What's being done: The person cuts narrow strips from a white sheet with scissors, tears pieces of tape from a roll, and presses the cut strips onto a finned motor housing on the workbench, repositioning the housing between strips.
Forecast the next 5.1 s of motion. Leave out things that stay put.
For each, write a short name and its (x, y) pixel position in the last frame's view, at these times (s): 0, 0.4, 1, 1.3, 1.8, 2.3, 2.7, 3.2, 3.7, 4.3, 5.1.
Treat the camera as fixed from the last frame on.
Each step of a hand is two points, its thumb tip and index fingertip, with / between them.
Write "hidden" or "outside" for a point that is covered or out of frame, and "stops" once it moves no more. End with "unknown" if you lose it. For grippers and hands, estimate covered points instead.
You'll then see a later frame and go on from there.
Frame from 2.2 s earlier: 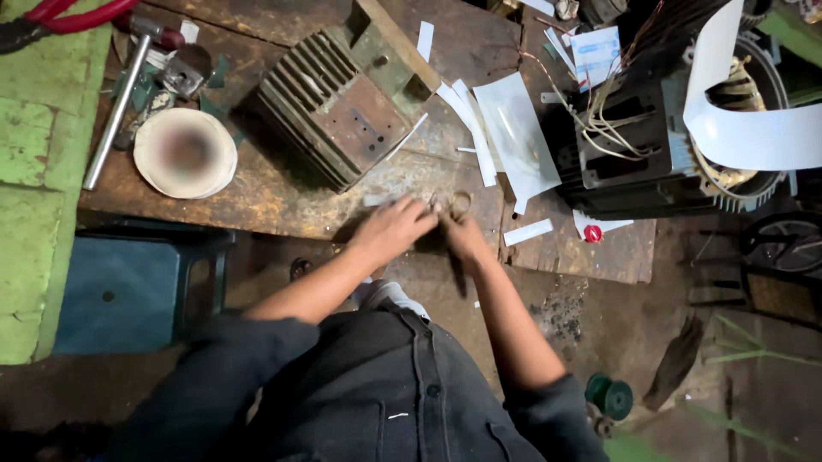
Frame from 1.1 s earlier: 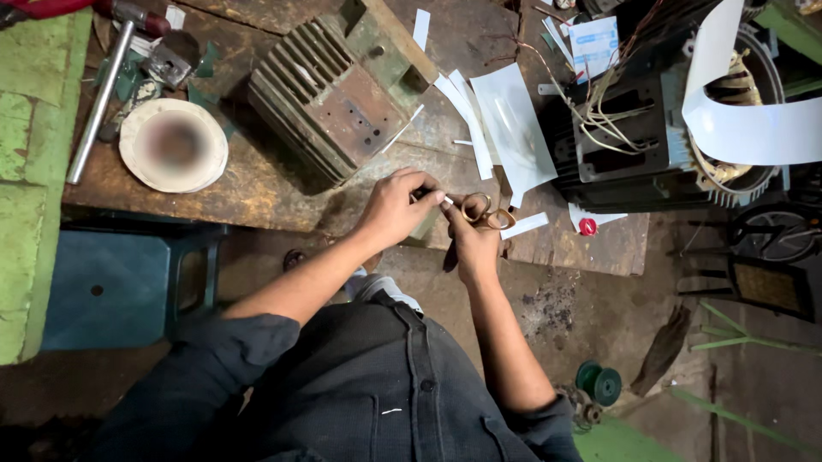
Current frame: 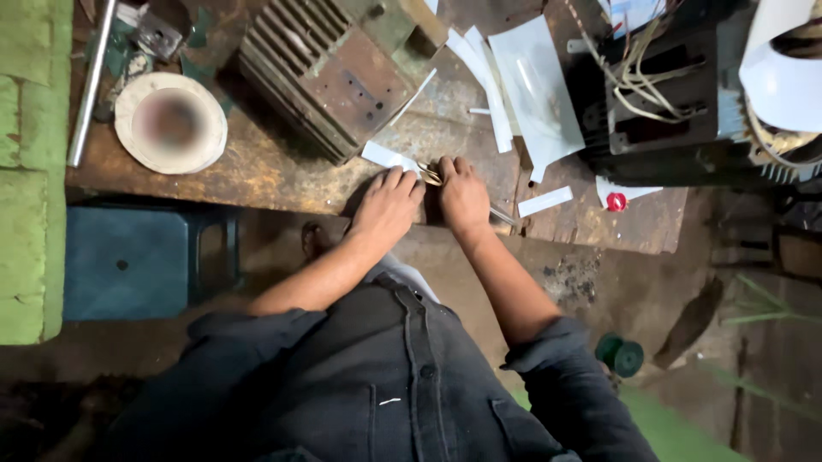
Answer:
gold-handled scissors: (443, 182) (465, 151) (475, 177) stops
narrow white strip: (389, 158) (386, 156) (379, 151) (371, 141) (368, 144) (365, 138) (365, 140) (365, 143) (365, 145) hidden hidden
left hand: (409, 202)/(415, 187) (416, 172)/(421, 158) (342, 185)/(334, 173) (306, 216)/(299, 203) (300, 222)/(292, 210) (288, 182)/(281, 171) (294, 193)/(286, 184) (292, 201)/(285, 190) (298, 205)/(290, 195) (297, 209)/(290, 200) (265, 151)/(259, 144)
right hand: (445, 179)/(444, 166) (459, 166)/(488, 146) (378, 159)/(382, 143) (356, 132)/(363, 128) (360, 149)/(376, 134) (359, 159)/(369, 129) (364, 154)/(370, 131) (355, 141)/(367, 129) (358, 150)/(374, 130) (357, 143)/(369, 138) (359, 143)/(369, 138)

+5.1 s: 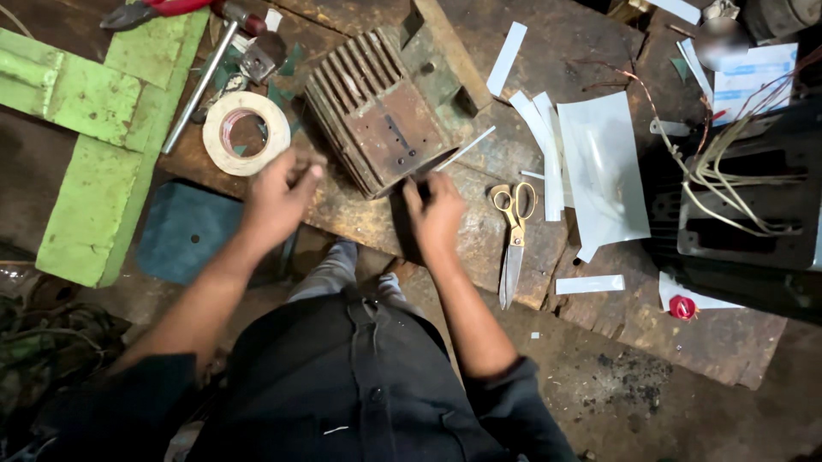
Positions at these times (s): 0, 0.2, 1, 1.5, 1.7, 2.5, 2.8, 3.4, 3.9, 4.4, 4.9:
rusty finned motor housing: (393, 103) (393, 103) (410, 109) (483, 128) (490, 131) (453, 122) (444, 119) (388, 114) (381, 110) stops
narrow white strip: (554, 187) (554, 187) (554, 187) (554, 187) (554, 187) (554, 187) (554, 187) (554, 187) (554, 187) (543, 177) (456, 323)
left hand: (319, 171)/(318, 163) (318, 144)/(311, 128) (373, 199)/(332, 164) (341, 170)/(337, 160) (350, 175)/(347, 166) (395, 164)/(391, 161) (393, 166)/(392, 162) (352, 122)/(349, 88) (306, 87)/(301, 66) (371, 240)/(365, 222) (455, 283)/(465, 259)
right hand: (410, 180)/(421, 178) (403, 182)/(420, 172) (497, 152)/(469, 144) (541, 136)/(522, 127) (552, 140)/(529, 134) (556, 145)/(536, 139) (550, 140)/(531, 131) (456, 217)/(458, 205) (562, 218)/(581, 218) (548, 203)/(567, 201) (494, 266)/(508, 256)

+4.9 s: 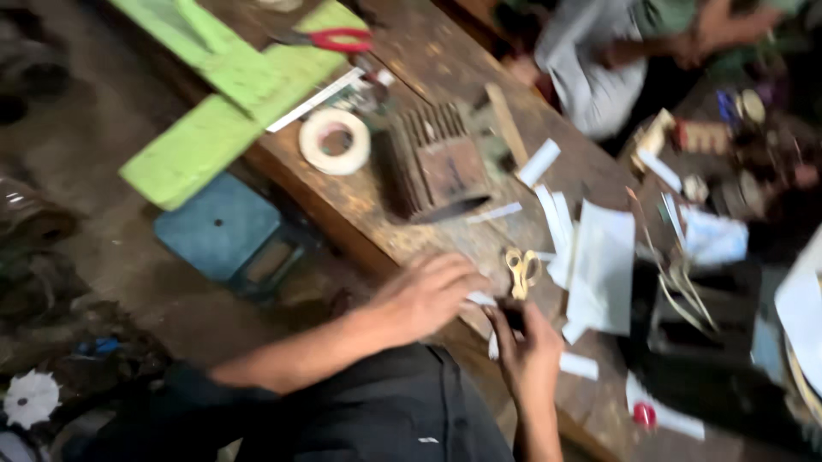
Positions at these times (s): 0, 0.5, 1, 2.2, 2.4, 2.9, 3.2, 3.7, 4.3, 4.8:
gold-handled scissors: (520, 275) (520, 275) (520, 275) (520, 275) (520, 275) (520, 275) (520, 275) (520, 275) (504, 297) (485, 303)
narrow white strip: (482, 299) (476, 292) (485, 265) (424, 266) (427, 254) (430, 253) (449, 252) (481, 271) (466, 250) (464, 252)
left hand: (463, 306)/(479, 286) (484, 285)/(490, 275) (486, 266)/(490, 254) (436, 299)/(453, 274) (440, 284)/(445, 274) (428, 278)/(433, 274) (439, 289)/(444, 275) (469, 286)/(473, 283) (462, 314)/(472, 296) (451, 311)/(470, 294)
right hand: (495, 310)/(508, 305) (492, 297)/(500, 288) (510, 278)/(514, 274) (478, 309)/(486, 301) (456, 307)/(461, 298) (434, 292)/(443, 299) (452, 298)/(458, 295) (480, 316)/(487, 313) (498, 301)/(510, 297) (479, 308)/(488, 298)

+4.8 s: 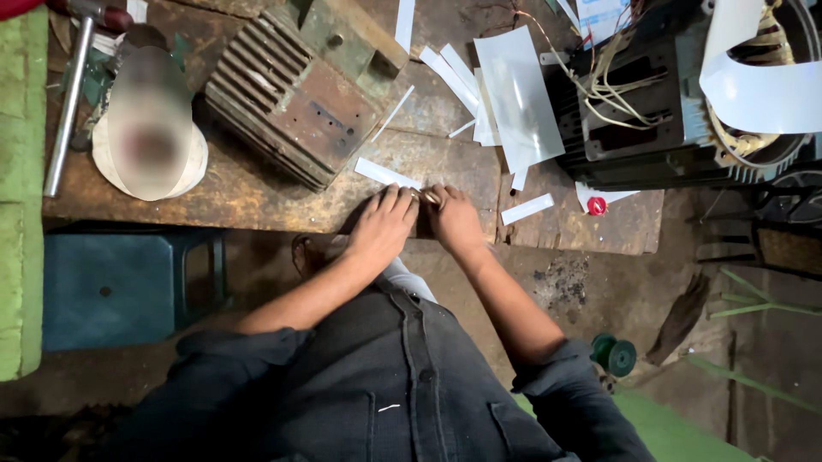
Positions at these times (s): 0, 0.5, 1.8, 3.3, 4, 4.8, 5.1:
gold-handled scissors: (430, 198) (457, 200) (435, 203) (457, 172) stops
narrow white strip: (387, 175) (427, 188) (384, 180) (397, 187) (354, 156) hidden hidden
left hand: (404, 222)/(411, 196) (419, 213)/(432, 201) (397, 232)/(409, 203) (389, 181)/(384, 172) (306, 233)/(298, 227) (304, 238)/(298, 232) (294, 215)/(286, 206)
right hand: (426, 202)/(428, 187) (436, 188)/(430, 197) (421, 205)/(428, 194) (394, 201)/(406, 171) (340, 150)/(344, 142) (340, 155)/(348, 143) (342, 159)/(349, 147)

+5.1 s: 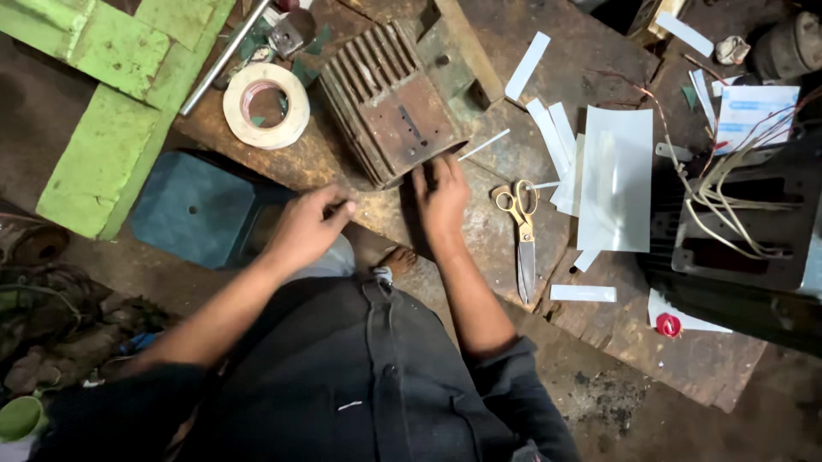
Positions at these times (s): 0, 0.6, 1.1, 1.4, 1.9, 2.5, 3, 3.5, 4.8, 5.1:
rusty finned motor housing: (406, 96) (418, 103) (453, 135) (456, 133) (460, 129) (398, 98) stops
narrow white strip: (572, 180) (572, 180) (572, 180) (572, 180) (572, 180) (572, 180) (491, 199) (406, 220) (431, 284) (410, 274)
left hand: (354, 205)/(352, 195) (371, 130)/(348, 82) (366, 148)/(366, 143) (376, 149)/(373, 137) (384, 171)/(397, 154) (328, 93)/(336, 77) (328, 203)/(332, 190) (384, 260)/(387, 248) (478, 237)/(482, 223) (454, 247)/(449, 236)
right hand: (419, 174)/(430, 166) (446, 191)/(447, 184) (534, 220)/(532, 206) (546, 227)/(537, 217) (551, 223)/(546, 215) (506, 222)/(521, 219) (538, 165)/(551, 159) (432, 257)/(427, 231) (494, 239)/(498, 230) (467, 263)/(470, 253)

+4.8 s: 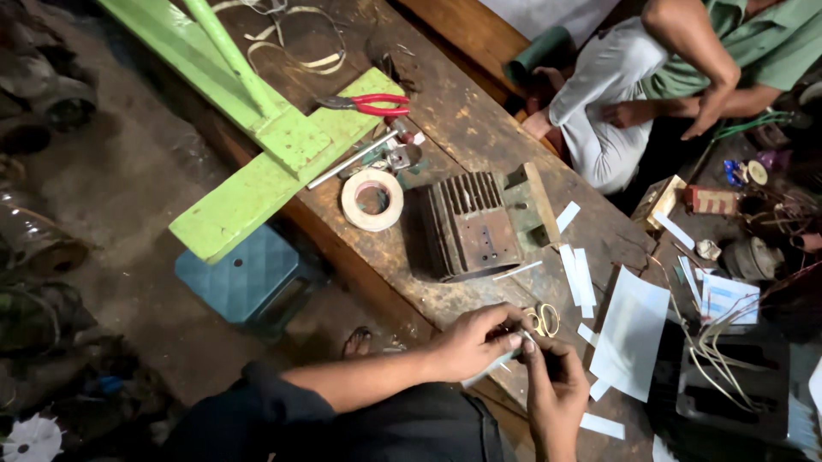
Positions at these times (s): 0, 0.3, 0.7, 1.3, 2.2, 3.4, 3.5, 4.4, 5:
gold-handled scissors: (546, 323) (546, 323) (546, 323) (546, 323) (546, 323) (533, 336) (531, 344) (517, 338) (515, 356)
narrow white strip: (495, 363) (479, 358) (481, 351) (472, 350) (478, 345) (473, 310) (471, 312) (470, 312) (481, 359)
left hand: (522, 340)/(523, 330) (497, 345)/(490, 336) (470, 362)/(480, 344) (447, 344)/(460, 322) (468, 340)/(476, 333) (491, 350)/(496, 345) (481, 355)/(486, 348) (479, 355)/(489, 351) (441, 370)/(455, 358)
right hand: (529, 348)/(532, 341) (505, 362)/(509, 355) (484, 365)/(489, 366) (487, 360)/(502, 350) (477, 365)/(488, 360) (529, 355)/(550, 342) (521, 362)/(545, 354) (510, 348)/(521, 338) (488, 339)/(496, 331)

